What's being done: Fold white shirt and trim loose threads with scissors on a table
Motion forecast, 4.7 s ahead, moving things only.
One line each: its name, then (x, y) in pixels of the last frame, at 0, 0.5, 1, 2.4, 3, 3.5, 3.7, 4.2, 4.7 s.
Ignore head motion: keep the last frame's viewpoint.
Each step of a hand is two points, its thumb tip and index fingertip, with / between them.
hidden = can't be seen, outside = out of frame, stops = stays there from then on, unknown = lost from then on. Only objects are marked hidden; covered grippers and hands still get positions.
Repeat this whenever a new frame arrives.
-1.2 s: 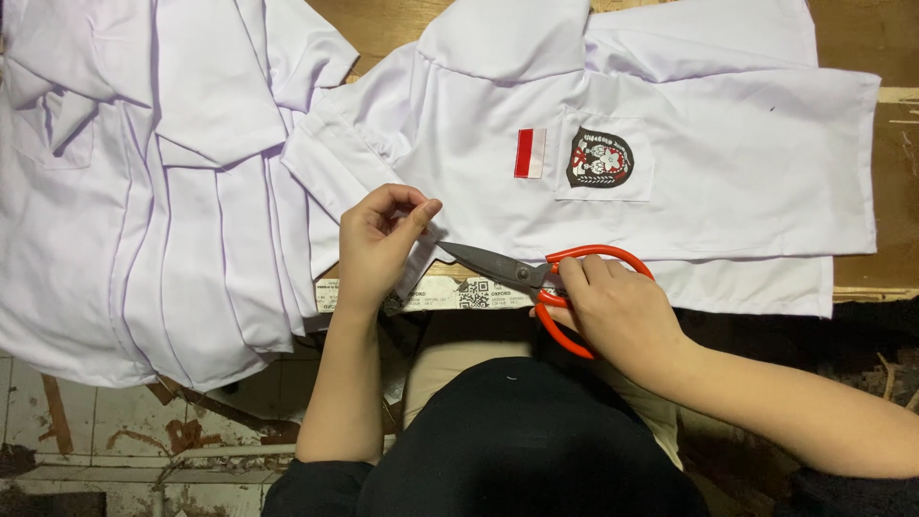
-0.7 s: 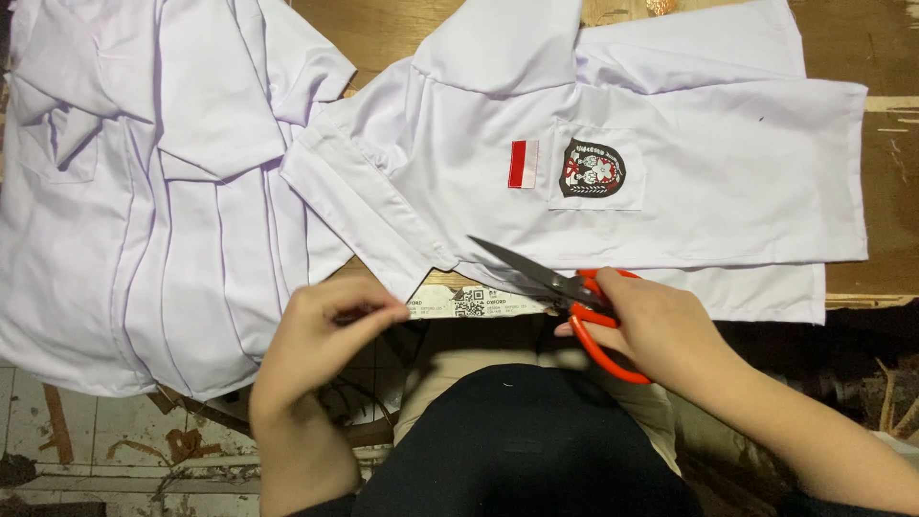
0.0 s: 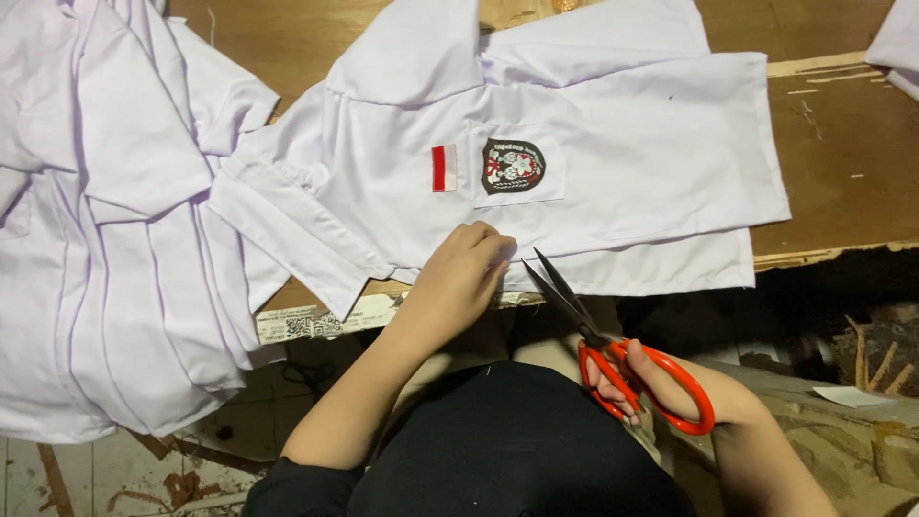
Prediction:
red-handled scissors: (600, 342) (605, 337) (604, 334) (593, 322) (587, 301) (562, 290) (556, 284) stops
left hand: (502, 263)/(508, 253) (519, 258)/(513, 260) (520, 256)/(513, 260) (438, 226)/(438, 229) (452, 261)/(460, 251) (435, 261)/(441, 254) (438, 258)/(440, 256) stops
right hand: (636, 339)/(602, 392) (632, 321)/(605, 388) (626, 318)/(597, 387) (582, 373)/(609, 355) (576, 354)/(616, 326) (560, 343)/(590, 294) (556, 337)/(586, 289) (553, 331)/(580, 284) (558, 321)/(582, 283)

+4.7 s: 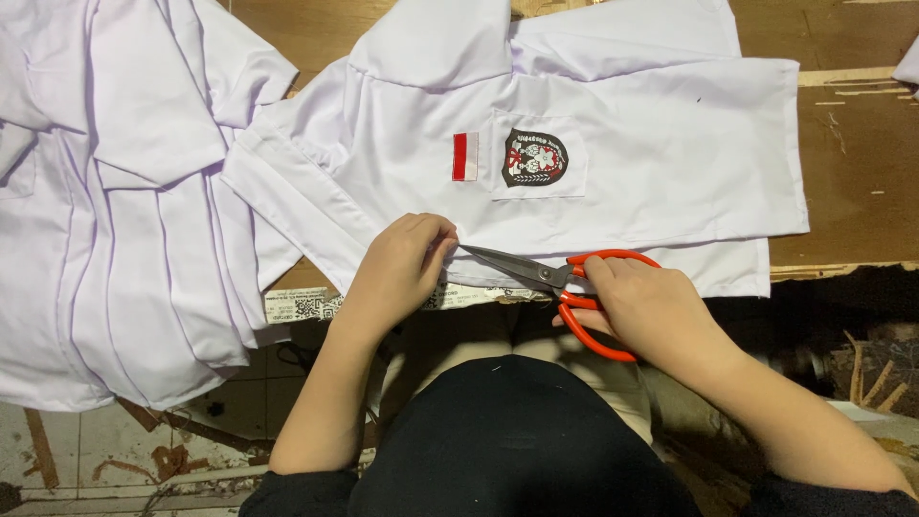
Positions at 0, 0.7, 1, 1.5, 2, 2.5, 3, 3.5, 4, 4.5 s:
red-handled scissors: (564, 277) (608, 287) (601, 291) (609, 287) (608, 289) (590, 287) (584, 283) stops
left hand: (450, 242)/(451, 247) (402, 342)/(388, 348) (450, 271)/(469, 252) (489, 253)/(486, 252) (479, 237)/(475, 241) stops
right hand: (570, 319)/(596, 282) (602, 335)/(638, 310) (592, 340)/(631, 317) (609, 326)/(638, 311) (595, 334)/(629, 313) (591, 335)/(623, 301) (590, 332)/(618, 295) (588, 325)/(616, 292) stops

